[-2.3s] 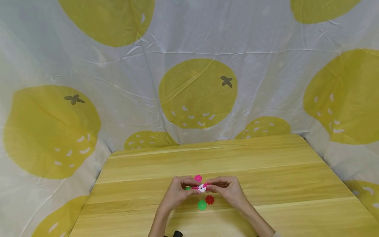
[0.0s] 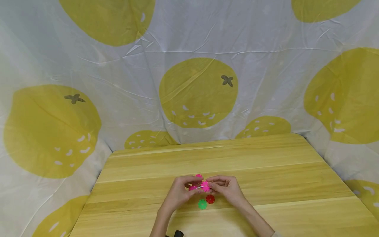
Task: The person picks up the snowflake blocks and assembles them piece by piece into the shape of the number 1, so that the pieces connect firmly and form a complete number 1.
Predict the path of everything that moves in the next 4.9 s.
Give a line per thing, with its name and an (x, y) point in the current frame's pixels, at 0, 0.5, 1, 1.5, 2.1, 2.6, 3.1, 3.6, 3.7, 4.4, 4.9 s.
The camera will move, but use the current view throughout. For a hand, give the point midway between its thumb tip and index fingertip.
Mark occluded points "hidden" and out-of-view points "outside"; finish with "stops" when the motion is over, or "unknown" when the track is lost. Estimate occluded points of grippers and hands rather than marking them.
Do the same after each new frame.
chain of linked snowflake blocks: (199, 188) (198, 188) (188, 186) (186, 185) (188, 186) (189, 187) (191, 188) (195, 189) stops
pink snowflake block: (199, 176) (199, 176) (199, 176) (199, 176) (198, 181) (203, 180) (206, 182) (208, 184) (208, 184) stops
left hand: (200, 187) (201, 188) (191, 186) (188, 185) (189, 186) (191, 187) (193, 188) (196, 190) stops
right hand: (204, 183) (203, 184) (204, 180) (195, 177) (195, 182) (198, 182) (202, 182) (204, 184) (203, 185) stops

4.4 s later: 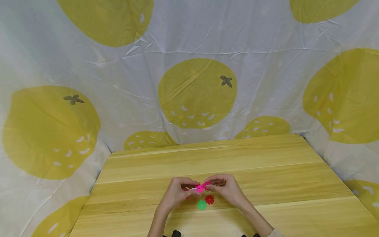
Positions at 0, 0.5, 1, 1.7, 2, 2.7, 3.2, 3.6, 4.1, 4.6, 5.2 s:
chain of linked snowflake blocks: (195, 189) (195, 189) (195, 189) (194, 189) (194, 189) (192, 188) (192, 187) (193, 186) (187, 187) stops
pink snowflake block: (205, 185) (205, 186) (204, 186) (204, 186) (203, 186) (203, 185) (204, 184) (203, 185) (198, 186) (196, 187) (194, 186)
right hand: (202, 186) (201, 187) (201, 187) (201, 187) (200, 186) (201, 184) (201, 183) (200, 184) (205, 185) (198, 201) (196, 207)

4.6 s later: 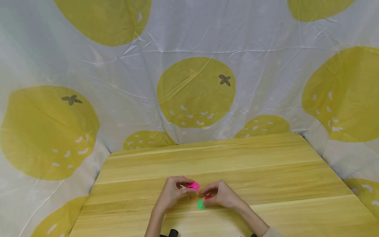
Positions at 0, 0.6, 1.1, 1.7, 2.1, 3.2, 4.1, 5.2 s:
green snowflake block: (201, 205) (201, 205) (203, 203) (205, 185) stops
right hand: (197, 201) (195, 207) (197, 206) (202, 184) stops

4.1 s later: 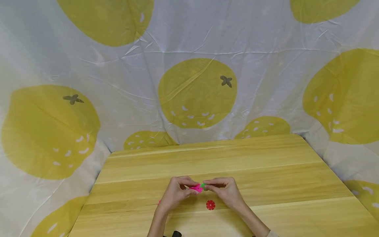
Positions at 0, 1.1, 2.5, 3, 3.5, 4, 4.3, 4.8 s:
chain of linked snowflake blocks: (192, 188) (188, 188) (186, 186) (183, 186) (184, 187) stops
red snowflake block: (210, 205) (210, 205) (210, 205) (210, 205) (210, 205) (209, 204) (209, 195) (208, 185)
right hand: (201, 186) (200, 185) (203, 180) (206, 191) (204, 204) (205, 206) (205, 195) (206, 184)

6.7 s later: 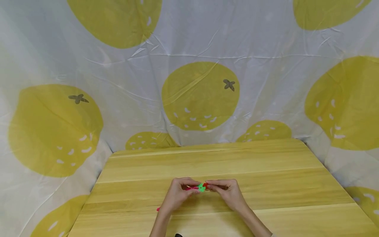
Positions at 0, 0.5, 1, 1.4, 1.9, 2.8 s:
chain of linked snowflake blocks: (187, 188) (188, 188) (188, 202) (197, 199) (201, 199) (205, 199)
pink snowflake block: (195, 188) (196, 187) (196, 188) (200, 181) (203, 182) (205, 183)
green snowflake block: (202, 188) (202, 187) (200, 182) (201, 175) (203, 175) (205, 177)
red snowflake block: (205, 186) (206, 185) (204, 177) (202, 168) (205, 168) (206, 171)
left hand: (198, 189) (199, 188) (195, 184) (196, 177) (199, 178) (200, 182)
right hand: (204, 185) (204, 184) (205, 177) (200, 180) (201, 182) (204, 181)

